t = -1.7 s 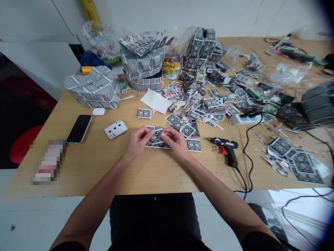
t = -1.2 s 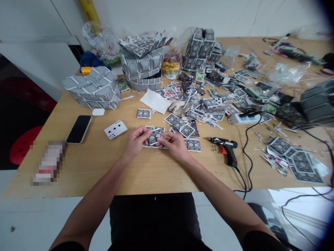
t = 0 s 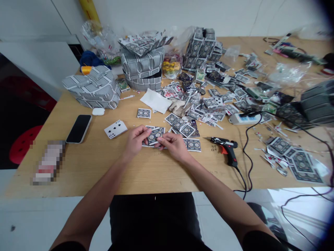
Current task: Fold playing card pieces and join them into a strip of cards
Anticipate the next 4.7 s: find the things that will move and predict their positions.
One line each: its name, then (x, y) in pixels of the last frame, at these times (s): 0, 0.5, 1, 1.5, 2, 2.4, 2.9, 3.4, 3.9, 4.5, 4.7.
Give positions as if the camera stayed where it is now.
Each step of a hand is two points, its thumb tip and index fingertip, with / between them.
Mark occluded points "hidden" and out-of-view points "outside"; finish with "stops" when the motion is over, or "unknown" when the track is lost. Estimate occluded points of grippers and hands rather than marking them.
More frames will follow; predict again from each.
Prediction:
folded playing card piece: (154, 136) (154, 136) (154, 135) (160, 129) (164, 133) (172, 129) (172, 129) (171, 128) (173, 128) (166, 130) (159, 134)
left hand: (152, 130)/(149, 137) (153, 129)/(148, 137) (153, 128)/(147, 136) (160, 135)/(156, 143) (163, 139)/(158, 149) (146, 126)/(145, 133) (149, 130)/(147, 137) (159, 150)/(159, 137) (160, 150)/(161, 141) (158, 138)/(159, 132) (157, 136)/(155, 126)
right hand: (157, 139)/(158, 143) (157, 138)/(156, 140) (159, 136)/(160, 148) (165, 129)/(164, 142) (167, 128)/(166, 138) (176, 122)/(174, 131) (176, 123)/(175, 131) (175, 123)/(176, 131) (177, 122)/(177, 130) (169, 126)/(170, 133) (161, 132)/(161, 138)

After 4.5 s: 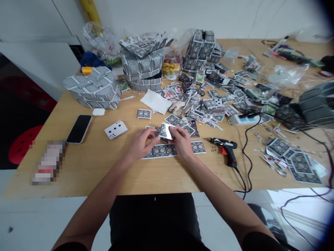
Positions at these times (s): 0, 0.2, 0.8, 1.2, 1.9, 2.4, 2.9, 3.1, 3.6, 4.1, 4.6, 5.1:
folded playing card piece: (166, 131) (159, 135) (147, 129) (148, 129) (143, 127) stops
folded playing card sleeve: (163, 132) (164, 133) (166, 134) (167, 136) (166, 131) (170, 131) (168, 131) (168, 131) (167, 131) (167, 131) stops
black-suit playing card: (151, 129) (153, 130) (159, 132) (159, 133) (158, 126) (159, 129) stops
left hand: (159, 138)/(159, 133) (158, 136)/(156, 126) (144, 124)/(144, 120) (144, 125)/(145, 118) (142, 126)/(140, 122) (143, 126)/(144, 121) (144, 127)/(146, 122) (144, 127)/(146, 122) (144, 127)/(147, 123) (145, 126)/(142, 121) (145, 127)/(142, 120) (147, 128)/(143, 124)
right hand: (170, 127)/(170, 134) (161, 133)/(161, 139) (159, 139)/(159, 125) (161, 138)/(160, 129) (169, 129)/(170, 126) (169, 128)/(169, 125) (166, 131)/(169, 124) (166, 131)/(168, 124) (165, 131)/(167, 125) (165, 131)/(167, 125) (165, 131)/(169, 122) (166, 130)/(170, 123)

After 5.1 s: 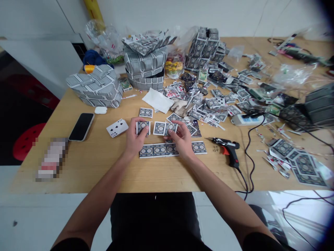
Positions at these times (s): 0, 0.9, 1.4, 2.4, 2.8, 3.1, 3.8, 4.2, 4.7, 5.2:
folded playing card piece: (143, 128) hidden hidden (151, 121) (152, 125) (150, 128) (141, 124) (137, 118) stops
black-suit playing card: (160, 128) (164, 126) (165, 126) (161, 129) (158, 134) (157, 133) (154, 130) (154, 131) (149, 125) (150, 127)
left hand: (149, 127)/(145, 122) (165, 157)/(162, 143) (163, 153)/(162, 140) (154, 138)/(155, 121) (152, 135)/(158, 128) (148, 131)/(157, 131) (143, 127)/(151, 127) (144, 128)/(151, 128) (137, 125)/(143, 125) (142, 129)/(144, 126)
right hand: (168, 129)/(172, 122) (173, 127)/(176, 121) (174, 127)/(177, 120) (170, 128)/(174, 122) (165, 132)/(167, 125) (165, 131)/(165, 126) (168, 129)/(168, 123) (168, 129)/(169, 124) (172, 126)/(175, 123) (170, 133)/(176, 132)

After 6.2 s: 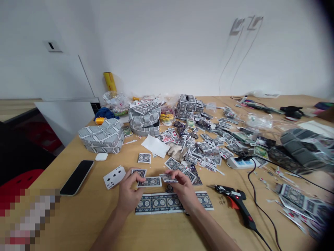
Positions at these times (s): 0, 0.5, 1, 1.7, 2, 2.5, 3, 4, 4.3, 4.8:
folded playing card sleeve: (170, 178) (168, 179) (168, 176) (167, 177) (167, 178) (167, 179) (166, 181) (166, 181) (166, 179) (164, 182)
black-suit playing card: (150, 182) (149, 181) (150, 175) (151, 178) (151, 179) (151, 180) stops
left hand: (140, 182)/(143, 183) (142, 181)/(144, 184) (143, 177)/(144, 180) (145, 177)/(142, 184) (145, 177)/(140, 185) (145, 178)/(139, 187) (145, 179)/(138, 188) (149, 180)/(145, 189) (150, 182)/(150, 182) (148, 176)/(141, 188)
right hand: (168, 182)/(173, 180) (167, 182)/(171, 180) (168, 177)/(168, 175) (168, 177)/(167, 176) (168, 177)/(166, 176) (167, 178)/(166, 176) (167, 179)/(165, 178) (165, 181)/(164, 180) (165, 183)/(165, 179) (169, 186)/(162, 182)

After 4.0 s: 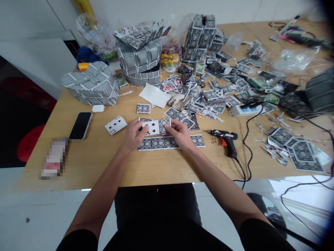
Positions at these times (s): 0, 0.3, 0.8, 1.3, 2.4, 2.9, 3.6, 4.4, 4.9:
folded playing card piece: (144, 120) (144, 120) (144, 120) (144, 120) (144, 120) (144, 120) (143, 123) (148, 126) (148, 125)
folded playing card sleeve: (165, 126) (164, 124) (163, 128) (164, 129) (165, 129) (166, 130) (172, 126) (175, 123) (175, 123)
black-suit playing card: (151, 128) (152, 127) (151, 128) (152, 129) (154, 130) (154, 130) (160, 124) (162, 121) (162, 120)
left hand: (148, 126)/(144, 133) (149, 127)/(149, 128) (147, 123)/(141, 133) (149, 124)/(141, 134) (153, 125)/(143, 136) (153, 126)/(145, 136) (148, 126)/(141, 114) (145, 130)/(149, 116) (146, 130)/(147, 121)
right hand: (164, 126)/(163, 125) (164, 127)/(163, 125) (168, 131)/(161, 128) (172, 136)/(162, 124) (159, 130)/(160, 126) (160, 131)/(160, 126) (166, 123)/(168, 122) (169, 121)/(172, 118) (170, 120)/(173, 119)

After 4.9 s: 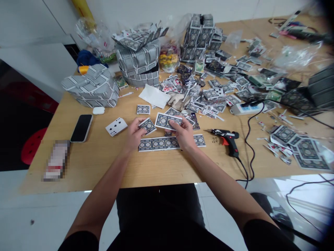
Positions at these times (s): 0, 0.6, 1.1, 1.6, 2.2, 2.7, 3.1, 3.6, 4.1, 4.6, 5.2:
folded playing card sleeve: (175, 123) (175, 124) (174, 124) (172, 125) (172, 126) (171, 126) (171, 126) (170, 127) (169, 128) stops
black-suit playing card: (162, 121) (162, 121) (161, 122) (160, 125) (160, 125) (159, 126) (159, 127) (159, 127) stops
left hand: (146, 131)/(147, 122) (147, 130)/(147, 123) (148, 128)/(145, 120) (149, 126)/(144, 120) (150, 125)/(147, 120) (150, 126)/(148, 123) (152, 126)/(147, 126) (153, 126)/(148, 124) (155, 128)/(149, 125) stops
right hand: (170, 121)/(173, 119) (169, 121)/(172, 119) (168, 122)/(171, 120) (165, 124)/(168, 122) (165, 124)/(168, 123) (164, 124)/(167, 125) (164, 125)/(167, 124) (163, 125)/(166, 126) (162, 126)/(165, 127) (161, 128)/(164, 128) (160, 128)/(164, 130)

